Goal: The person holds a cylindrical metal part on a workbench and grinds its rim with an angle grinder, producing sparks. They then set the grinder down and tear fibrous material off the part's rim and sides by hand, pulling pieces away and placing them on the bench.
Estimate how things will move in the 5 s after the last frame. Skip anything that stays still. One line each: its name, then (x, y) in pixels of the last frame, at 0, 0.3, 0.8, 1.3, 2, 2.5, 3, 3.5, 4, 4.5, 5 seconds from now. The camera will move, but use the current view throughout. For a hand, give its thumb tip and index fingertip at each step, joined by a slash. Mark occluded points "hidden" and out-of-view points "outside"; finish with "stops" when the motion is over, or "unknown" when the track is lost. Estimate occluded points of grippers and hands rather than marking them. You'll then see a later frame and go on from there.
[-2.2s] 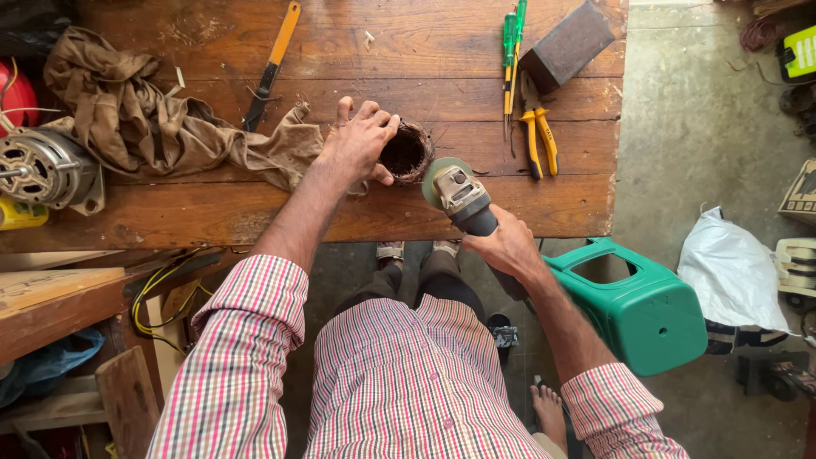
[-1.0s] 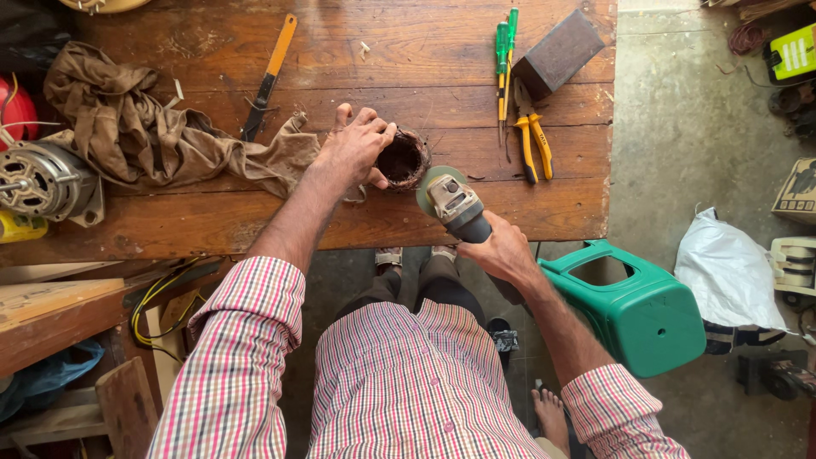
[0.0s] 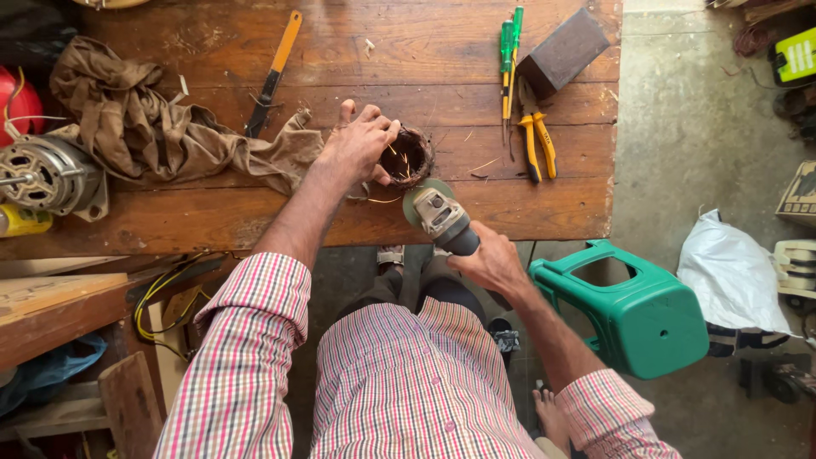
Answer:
angle grinder: (447, 226) (450, 223) (456, 218) (462, 213) (466, 209) (468, 205) (472, 203) (473, 198) stops
right hand: (452, 262)/(460, 237) (453, 257)/(463, 234) (458, 253)/(469, 232) (465, 248)/(473, 227) (469, 244)/(478, 225) (472, 242)/(482, 221) (474, 239)/(485, 219) (479, 234)/(488, 215) (480, 229)/(487, 211) stops

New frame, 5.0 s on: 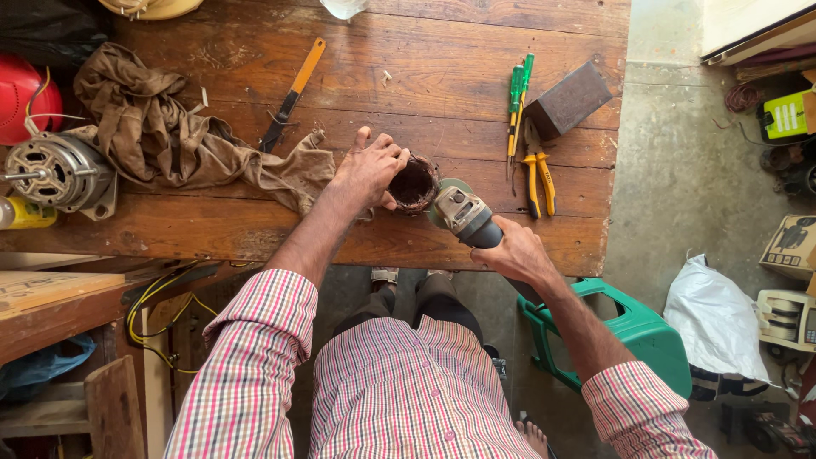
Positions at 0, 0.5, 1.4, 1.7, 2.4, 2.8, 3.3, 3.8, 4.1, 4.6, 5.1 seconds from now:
angle grinder: (473, 222) (472, 221) (471, 216) (470, 215) (475, 207) (470, 209) stops
right hand: (477, 256)/(484, 238) (476, 256)/(480, 235) (475, 248)/(483, 230) (476, 249)/(483, 231) (477, 240)/(484, 222) stops

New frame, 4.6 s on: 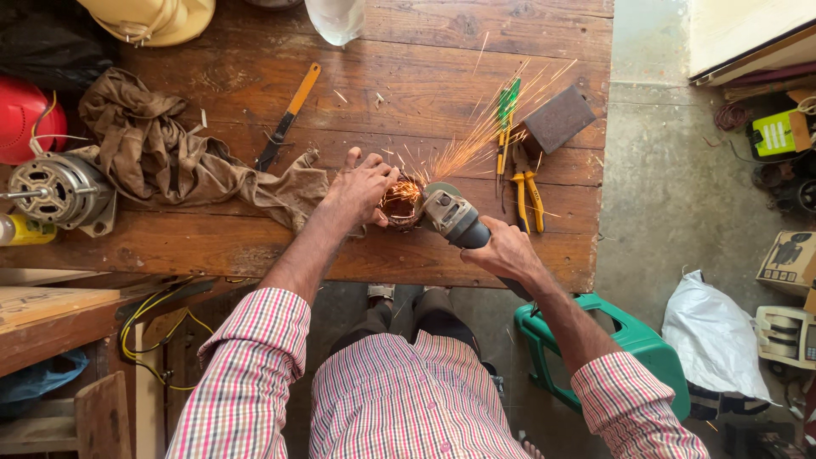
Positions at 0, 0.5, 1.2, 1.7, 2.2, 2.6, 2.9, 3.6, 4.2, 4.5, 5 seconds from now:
angle grinder: (460, 223) (460, 220) (462, 218) (463, 218) (461, 217) (480, 230) (514, 260) (572, 311) (570, 264) (534, 255) (537, 265)
left hand: (381, 230)/(393, 169) (382, 230)/(395, 170) (382, 229)/(395, 172) (382, 228)/(396, 170) (381, 229)/(393, 170) (381, 227)/(393, 167) (376, 215)/(364, 146) (503, 360)/(496, 329) (570, 327)/(554, 300) (543, 313)/(525, 299) (555, 324)/(528, 299)
right hand: (466, 257)/(474, 237) (467, 253)/(474, 234) (468, 253)/(475, 235) (470, 253)/(475, 232) (467, 252)/(474, 233) (477, 261)/(486, 244) (496, 290)/(506, 277) (542, 313)/(545, 302) (565, 298)/(546, 282) (577, 241)/(584, 211) (615, 274)/(612, 277)

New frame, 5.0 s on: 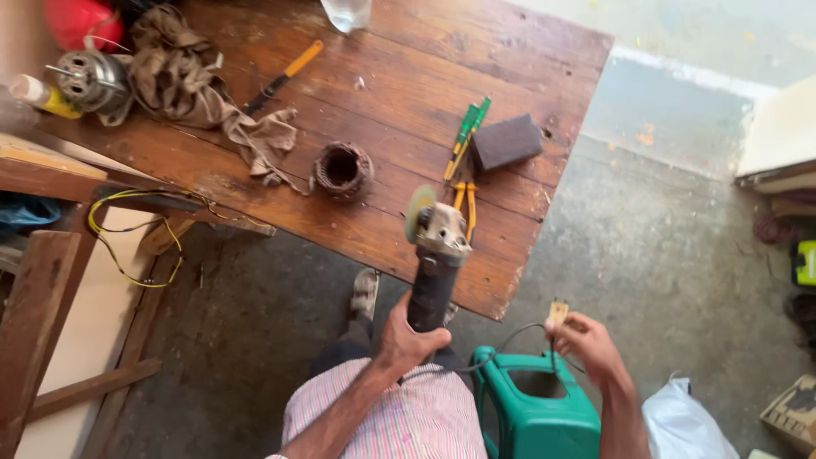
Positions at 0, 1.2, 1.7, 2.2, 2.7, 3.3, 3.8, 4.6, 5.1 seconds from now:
angle grinder: (437, 265) (30, 364) (52, 366) (162, 142) (170, 99) stops
brown cloth rag: (198, 92) (198, 92) (198, 92) (198, 92) (198, 92) (198, 92) (198, 92) (180, 78) (183, 79)
left hand: (447, 335)/(435, 305) (157, 375)/(118, 361) (166, 379)/(129, 374) (213, 193)/(166, 164) (238, 154)/(197, 113) (255, 199)/(241, 168) (262, 223)/(259, 205) (287, 172)/(276, 146) (194, 136)/(211, 138)
right hand: (546, 323)/(545, 327) (379, 277)/(384, 266) (359, 268)/(364, 254) (402, 303)/(410, 293) (392, 351)/(403, 344) (233, 324)/(245, 310) unknown

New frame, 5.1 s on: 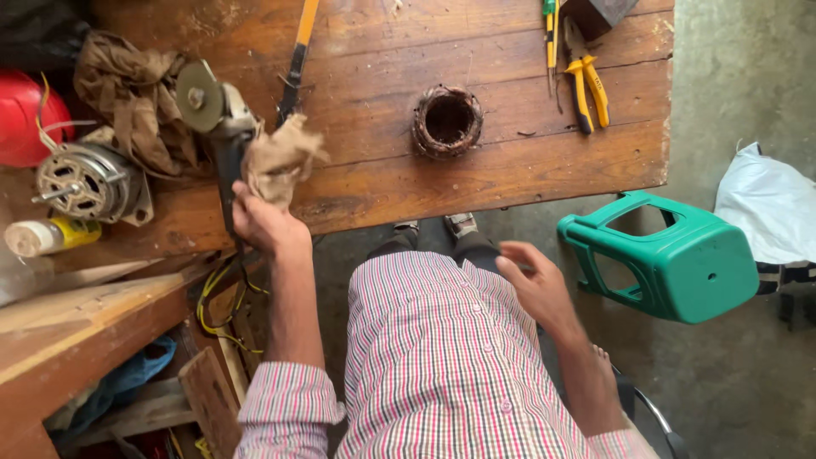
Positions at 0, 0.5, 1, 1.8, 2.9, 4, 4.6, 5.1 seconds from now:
brown cloth rag: (179, 121) (170, 121) (180, 115) (197, 109) stops
left hand: (236, 179)/(249, 171) (330, 167)/(332, 168) (323, 166)/(303, 159) (419, 155)/(421, 152) (433, 117)/(425, 112) (468, 175)/(456, 147) (473, 150)/(460, 150) (466, 154)/(456, 154)
right hand: (504, 264)/(505, 248) (480, 255)/(481, 238) (500, 260)/(504, 244) (535, 240)/(535, 225) (536, 235)/(537, 218) (524, 225)/(527, 210) (528, 227)/(529, 213) (534, 225)/(534, 211)

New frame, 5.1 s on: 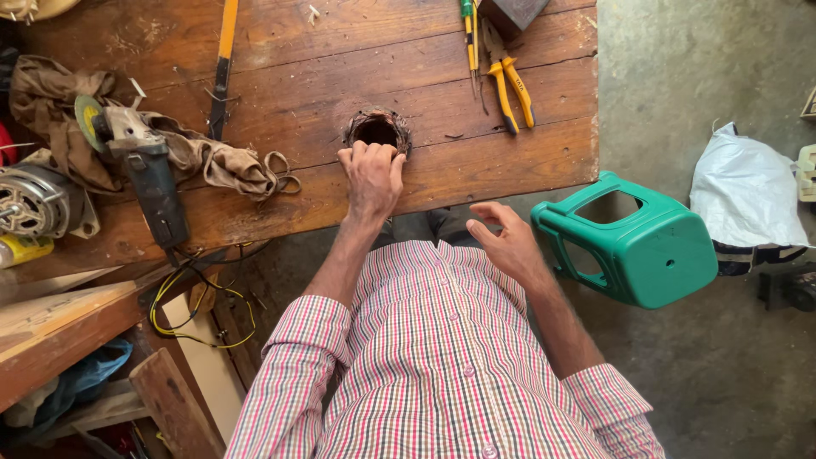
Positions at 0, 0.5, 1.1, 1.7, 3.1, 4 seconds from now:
cylindrical metal stator: (377, 136) (375, 137) (374, 141) (374, 141) (374, 140) (374, 156)
left hand: (405, 156)/(396, 155) (412, 134)/(396, 148) (400, 139)/(393, 147) (400, 141)/(383, 155) (405, 146)/(389, 154) (400, 186)/(391, 181)
right hand: (470, 224)/(474, 208) (475, 222)/(477, 206) (484, 216)/(487, 201) (482, 211)/(484, 196) (490, 206)/(492, 191) (481, 205)/(481, 191)

